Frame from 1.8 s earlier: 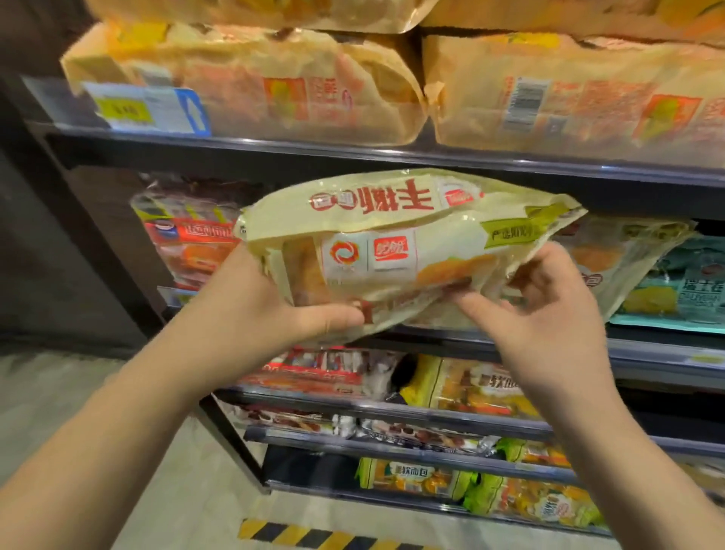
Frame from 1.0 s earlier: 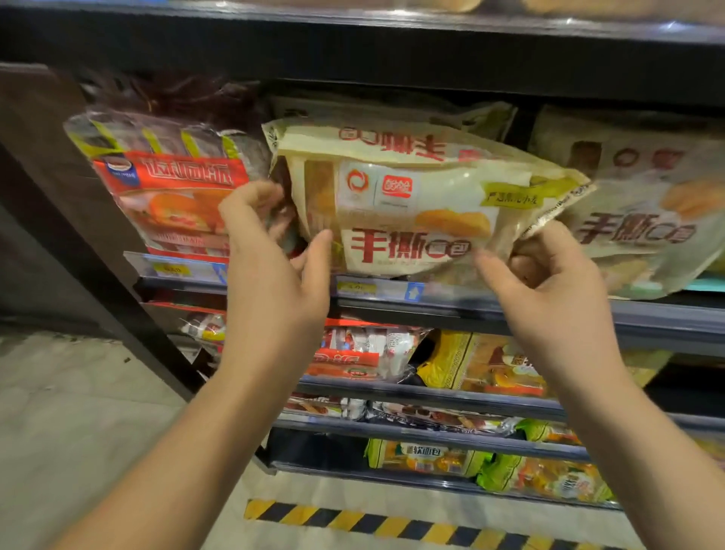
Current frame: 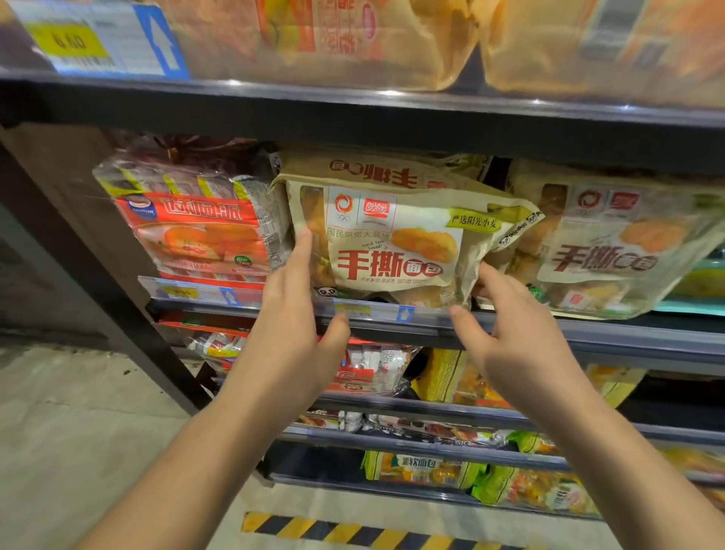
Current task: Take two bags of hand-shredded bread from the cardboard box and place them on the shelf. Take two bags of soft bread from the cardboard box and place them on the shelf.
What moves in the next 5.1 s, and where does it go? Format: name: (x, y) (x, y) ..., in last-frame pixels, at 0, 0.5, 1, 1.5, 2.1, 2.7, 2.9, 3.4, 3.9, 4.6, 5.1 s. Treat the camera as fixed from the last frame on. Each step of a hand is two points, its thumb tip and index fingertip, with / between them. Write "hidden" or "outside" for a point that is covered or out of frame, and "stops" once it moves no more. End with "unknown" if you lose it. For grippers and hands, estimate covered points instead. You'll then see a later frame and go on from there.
beige bag of hand-shredded bread: (397, 236) (395, 233) (393, 234) (397, 236) (370, 262) stops
left hand: (351, 306)/(306, 216) (321, 284)/(303, 261) (306, 268)/(298, 274) (315, 275)/(300, 282) (267, 492)/(247, 381) unknown
right hand: (451, 302)/(475, 251) (452, 293)/(468, 288) (462, 281)/(479, 294) (448, 284)/(474, 280) (359, 498)/(310, 376) unknown

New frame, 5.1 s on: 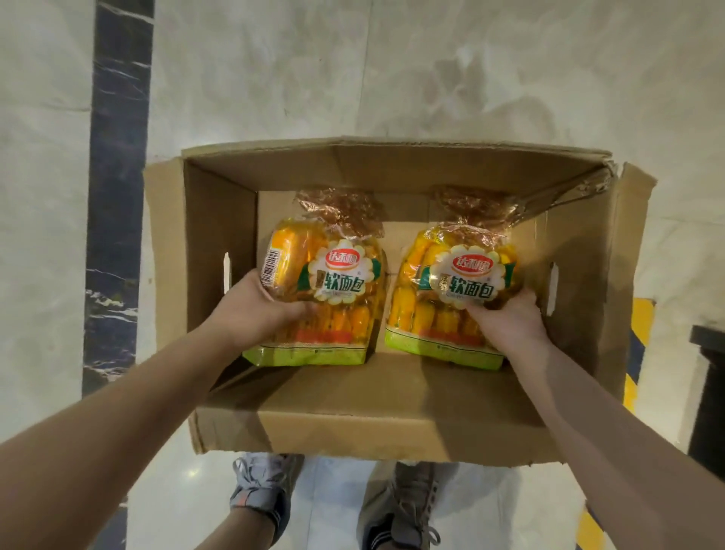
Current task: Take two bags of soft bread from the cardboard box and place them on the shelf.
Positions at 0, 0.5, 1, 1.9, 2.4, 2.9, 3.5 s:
yellow bag of soft bread: (323, 286) (305, 290) hidden hidden hidden hidden hidden
yellow bag of soft bread: (455, 289) (437, 298) hidden hidden hidden hidden hidden
left hand: (325, 309)/(299, 283) (307, 315)/(292, 284) unknown
right hand: (465, 295)/(518, 285) (436, 315)/(471, 297) unknown

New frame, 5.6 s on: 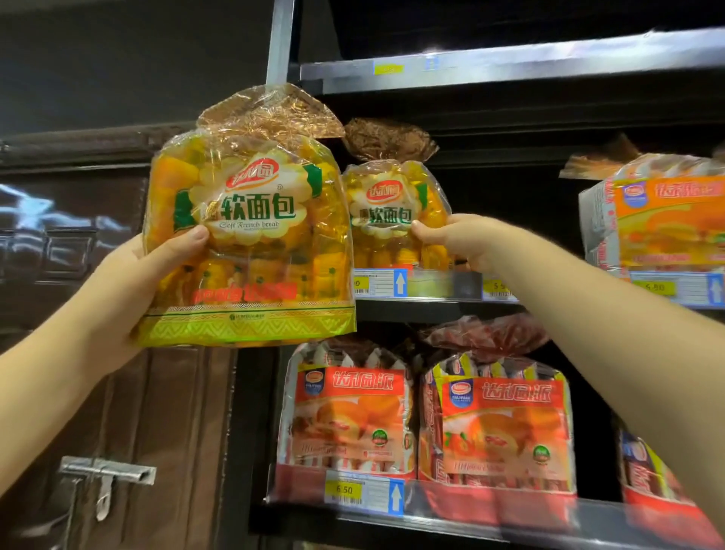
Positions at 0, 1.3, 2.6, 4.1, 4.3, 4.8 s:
yellow bag of soft bread: (249, 230) (275, 234) (532, 182) (517, 223) (517, 223) hidden
yellow bag of soft bread: (394, 215) (389, 217) (370, 217) stops
left hand: (206, 227)/(222, 225) (228, 237)/(247, 226) (479, 180)/(450, 152) (432, 265)/(420, 221) (342, 323)/(334, 272) outside
right hand: (395, 222)/(420, 231) (387, 252)/(412, 257) (558, 203)/(584, 164) (473, 273)/(475, 223) (383, 336)/(376, 286) outside

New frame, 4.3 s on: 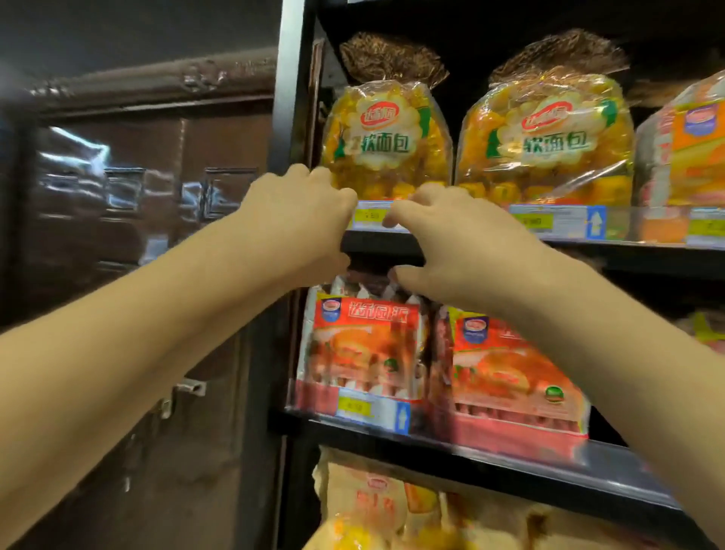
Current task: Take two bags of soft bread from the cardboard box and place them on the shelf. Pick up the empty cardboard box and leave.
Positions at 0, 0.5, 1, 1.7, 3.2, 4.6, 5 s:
left hand: (352, 250)/(346, 199) outside unknown
right hand: (390, 263)/(387, 214) outside/(42, 484) unknown

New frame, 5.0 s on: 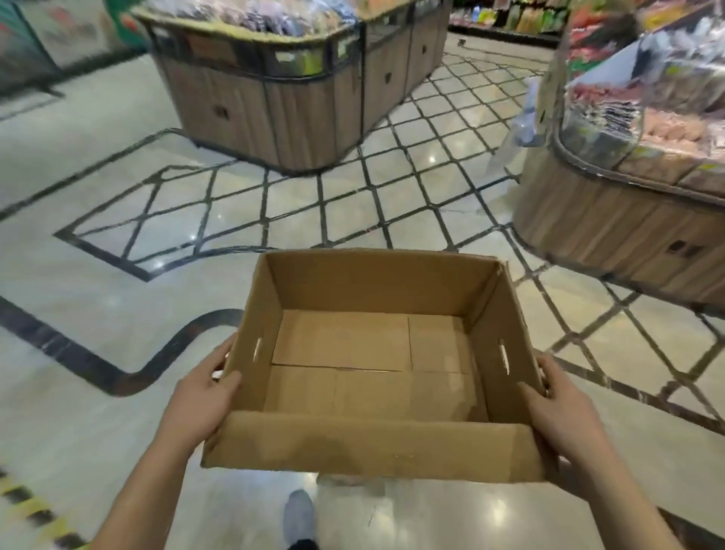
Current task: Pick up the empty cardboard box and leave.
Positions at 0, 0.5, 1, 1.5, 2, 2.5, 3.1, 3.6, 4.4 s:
open cardboard box: (377, 365) (153, 288) (49, 214) outside outside outside outside outside outside
left hand: (237, 368)/(244, 329) (11, 355)/(3, 315) outside outside outside outside outside outside outside
right hand: (517, 380)/(520, 353) (264, 251)/(265, 236) (131, 174)/(132, 170) (29, 142)/(28, 138) outside outside outside outside outside

